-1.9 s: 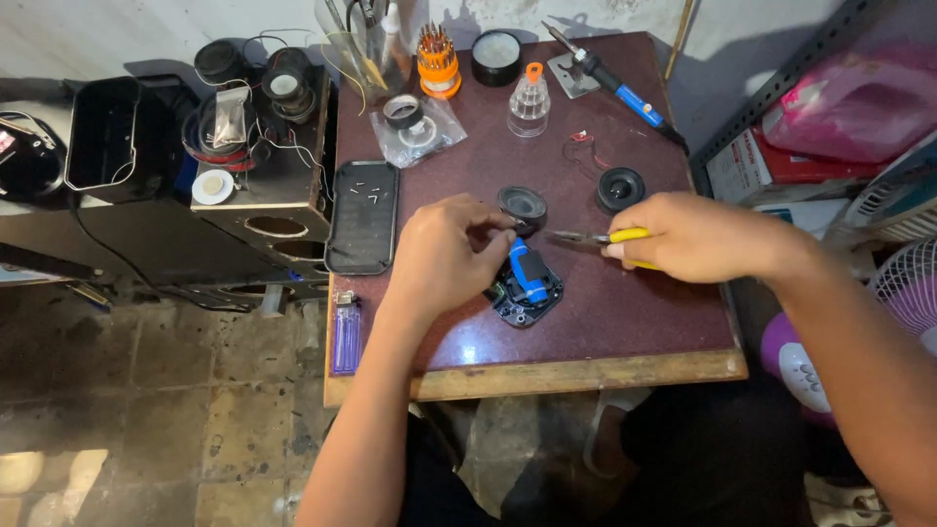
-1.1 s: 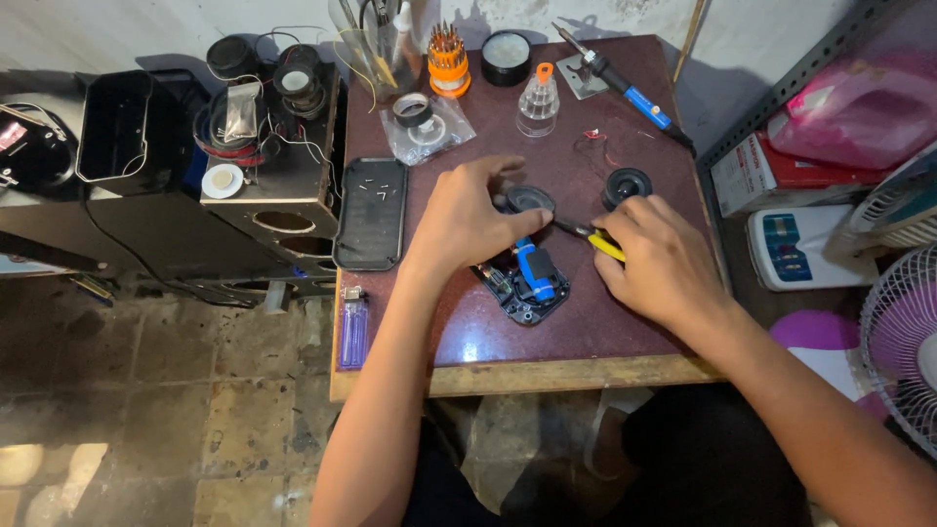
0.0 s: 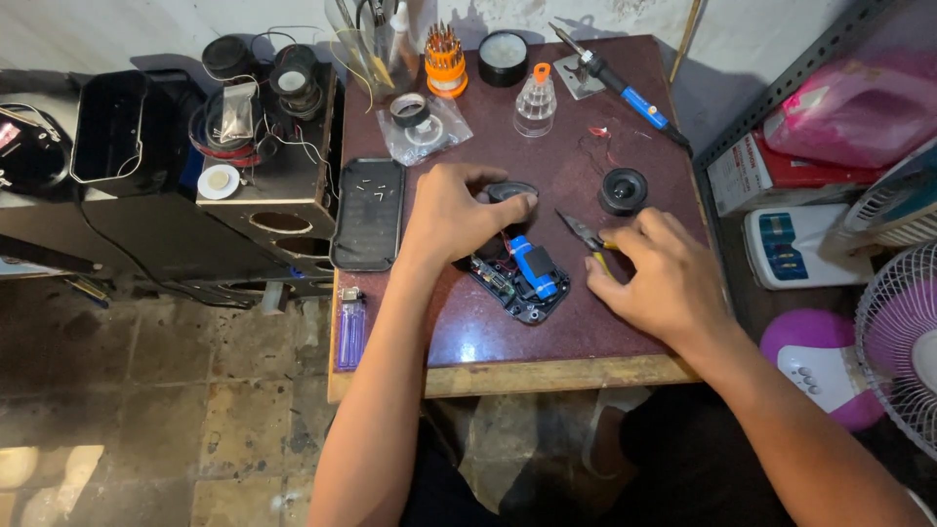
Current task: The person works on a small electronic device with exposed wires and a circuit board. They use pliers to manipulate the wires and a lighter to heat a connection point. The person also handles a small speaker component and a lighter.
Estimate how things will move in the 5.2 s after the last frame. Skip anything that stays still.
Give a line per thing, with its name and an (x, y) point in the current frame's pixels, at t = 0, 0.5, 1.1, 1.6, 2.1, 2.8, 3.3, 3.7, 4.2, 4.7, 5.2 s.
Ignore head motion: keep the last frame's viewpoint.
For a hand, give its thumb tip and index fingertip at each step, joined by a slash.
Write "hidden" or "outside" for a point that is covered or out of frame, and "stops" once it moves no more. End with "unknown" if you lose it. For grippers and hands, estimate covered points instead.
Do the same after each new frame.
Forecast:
yellow-handled pliers: (599, 247) (599, 244) (615, 252) (630, 260) stops
small round grey speaker: (511, 196) (499, 192) (497, 191) (494, 198) (495, 199) (500, 197) (485, 190) stops
left hand: (525, 203)/(502, 178) (522, 197)/(494, 169) (517, 191)/(504, 185) (494, 201)/(488, 179) (504, 220)/(509, 169) (514, 217)/(513, 167) (505, 206)/(495, 156) (502, 204)/(491, 157) (485, 219)/(493, 160) (487, 222)/(495, 161) (495, 223)/(498, 160)
right hand: (589, 262)/(604, 238) (592, 234)/(598, 220) (516, 213)/(526, 213) (510, 223)/(519, 222) (531, 210)/(523, 215) (533, 212)/(521, 218) (516, 218)/(516, 200) (496, 227)/(501, 215) (507, 212)/(504, 213) (511, 207)/(506, 207) (506, 213)/(510, 211)

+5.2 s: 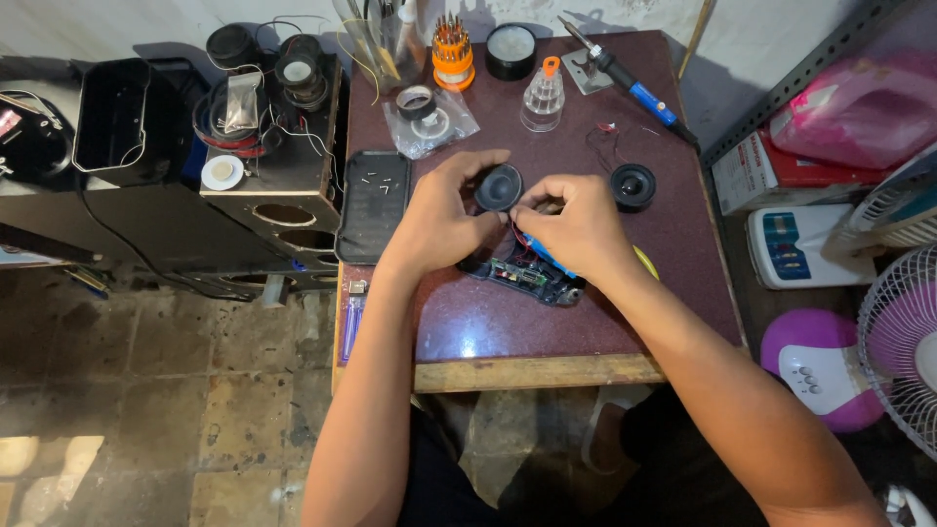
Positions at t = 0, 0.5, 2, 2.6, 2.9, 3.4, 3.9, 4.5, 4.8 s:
small round grey speaker: (498, 187) (495, 188) (500, 188) (501, 185) (495, 186) (487, 174) (517, 173) (588, 188) (593, 198)
open black device with circuit board and blue battery: (524, 271) (522, 269) (525, 266) (523, 265) (523, 266) (524, 266) (555, 278) stops
left hand: (504, 218)/(507, 154) (498, 221)/(499, 158) (509, 214)/(512, 150) (509, 217)/(514, 153) (505, 217)/(512, 154) (488, 202)/(492, 136) (511, 198)/(519, 127) (566, 199)/(566, 111) (565, 212)/(562, 140)
right hand: (514, 209)/(518, 206) (520, 207)/(515, 207) (534, 206)/(518, 207) (526, 208)/(518, 209) (532, 208)/(518, 205) (526, 208)/(514, 202) (545, 201)/(554, 146) (554, 217)/(598, 139) (566, 215)/(614, 151)

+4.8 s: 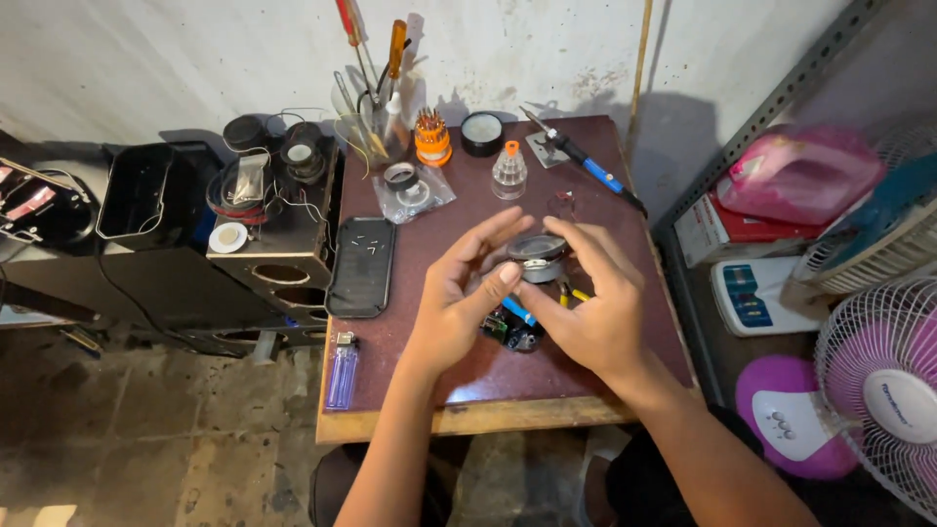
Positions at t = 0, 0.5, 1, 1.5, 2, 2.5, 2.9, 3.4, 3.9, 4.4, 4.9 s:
small round grey speaker: (537, 256) (531, 265) (534, 258) (534, 256) (530, 266) (529, 252) (547, 265) (622, 204) (522, 233) stops
open black device with circuit board and blue battery: (511, 324) (511, 324) (511, 324) (511, 324) (511, 324) (511, 324) (511, 324) (511, 324) (511, 324) (511, 324) (480, 311)
left hand: (514, 268)/(511, 210) (522, 286)/(514, 242) (524, 285)/(517, 243) (520, 282)/(508, 225) (510, 269)/(513, 240) (530, 272)/(517, 247) (543, 292)/(535, 242) (451, 240)/(439, 208) (442, 238)/(429, 205) (426, 240)/(420, 210) (464, 287)/(467, 269)
right hand: (516, 271)/(549, 220) (511, 273)/(539, 225) (509, 285)/(561, 237) (510, 277)/(558, 237) (518, 291)/(535, 234) (543, 252)/(545, 238) (557, 246)/(555, 241) (603, 216)/(639, 176) (514, 251)/(512, 207) (562, 236)/(565, 210) (523, 281)/(516, 268)

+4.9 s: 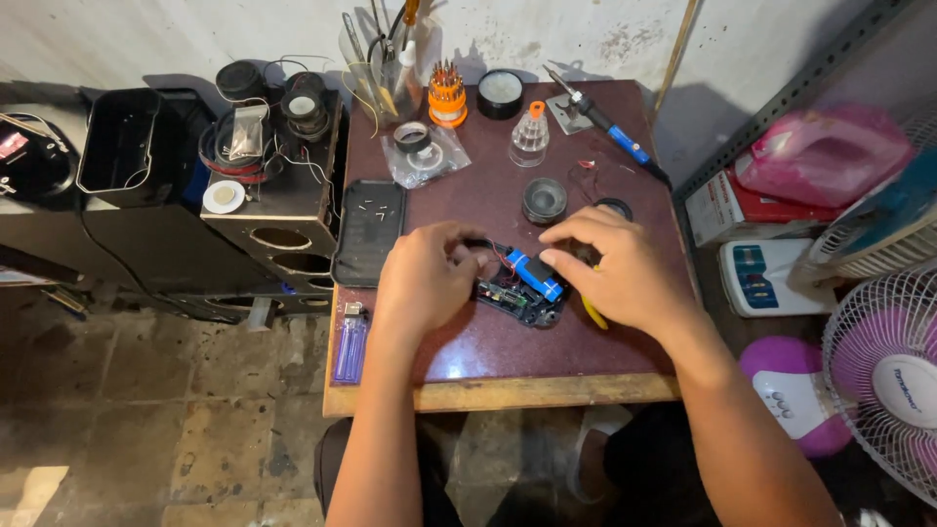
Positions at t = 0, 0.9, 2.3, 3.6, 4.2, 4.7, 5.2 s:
left hand: (483, 260)/(486, 240) (481, 277)/(492, 257) (503, 277)/(508, 270) (496, 272)/(503, 266) (505, 271)/(512, 265) (496, 276)/(506, 264) (494, 274)/(502, 271)
right hand: (548, 255)/(542, 241) (530, 266)/(514, 256) (527, 268)/(525, 266) (538, 255)/(529, 245) (533, 258)/(520, 247) (527, 254)/(511, 250) (521, 253)/(515, 248)

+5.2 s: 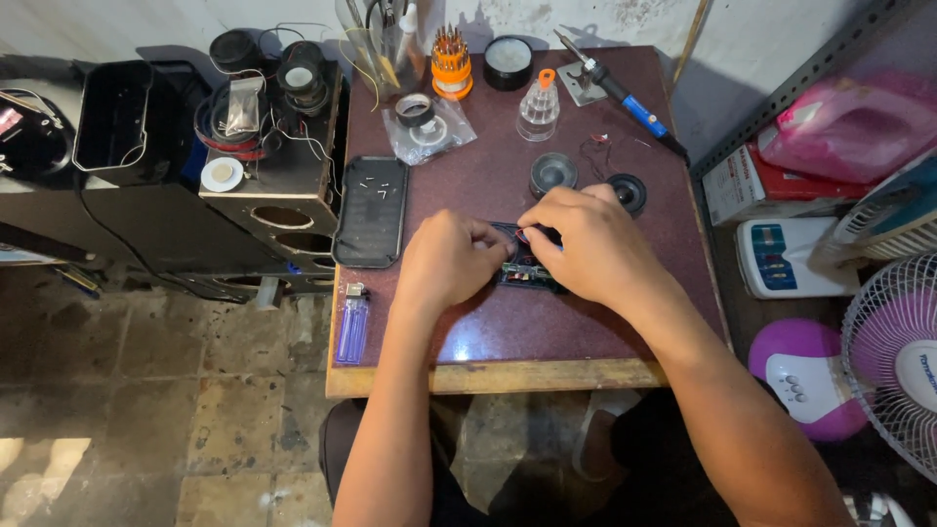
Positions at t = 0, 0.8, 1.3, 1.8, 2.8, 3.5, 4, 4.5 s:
open black device with circuit board and blue battery: (524, 266) (524, 264) (526, 266) (524, 266) (536, 255) (544, 258) (547, 258) (552, 260)
left hand: (500, 253)/(508, 250) (504, 243)/(512, 233) (508, 250)/(516, 242) (507, 246)/(518, 232) (525, 238)/(534, 232) (531, 234)/(535, 222) (530, 240)/(531, 232) (533, 238)/(531, 231)
right hand: (528, 231)/(522, 226) (529, 219)/(539, 225) (531, 226)/(530, 225) (529, 223)/(533, 233) (543, 225)/(551, 228) (540, 238)/(541, 231) (552, 240)/(547, 235) (554, 225)/(547, 212)

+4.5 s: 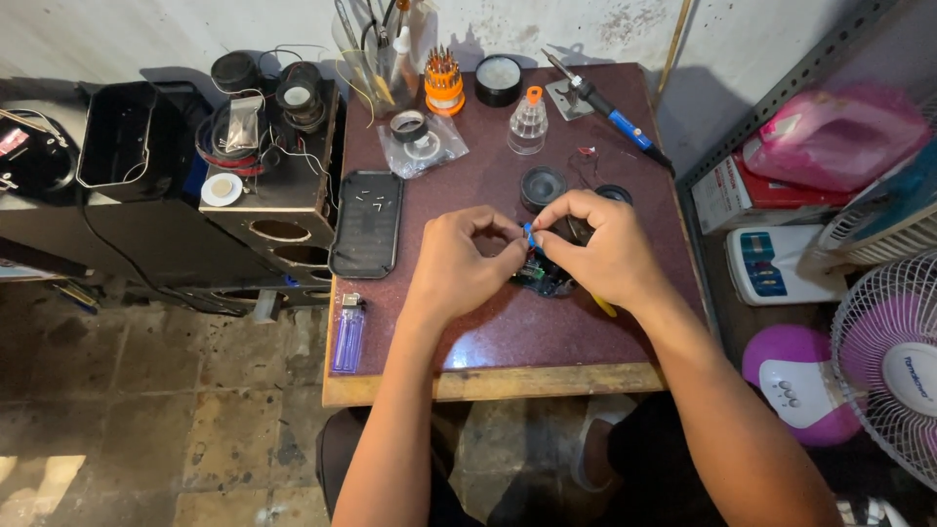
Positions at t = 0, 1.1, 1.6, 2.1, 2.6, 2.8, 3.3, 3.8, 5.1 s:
purple lighter: (347, 334) (347, 334) (347, 334) (347, 334) (328, 329) (318, 327) (289, 319) (645, 191) (608, 219)
left hand: (522, 248)/(520, 241) (519, 233)/(529, 215) (526, 237)/(539, 218) (522, 251)/(530, 230) (539, 242)/(549, 232) (540, 242)/(551, 232) (540, 242)/(545, 226) (539, 241)/(547, 234) (534, 249)/(540, 220)
right hand: (542, 235)/(535, 223) (544, 225)/(543, 214) (547, 225)/(547, 216) (469, 237)/(476, 230) (326, 347)/(324, 340) (331, 347)/(330, 345) (308, 337)/(285, 305) (642, 168)/(642, 165) (568, 227)/(566, 223)

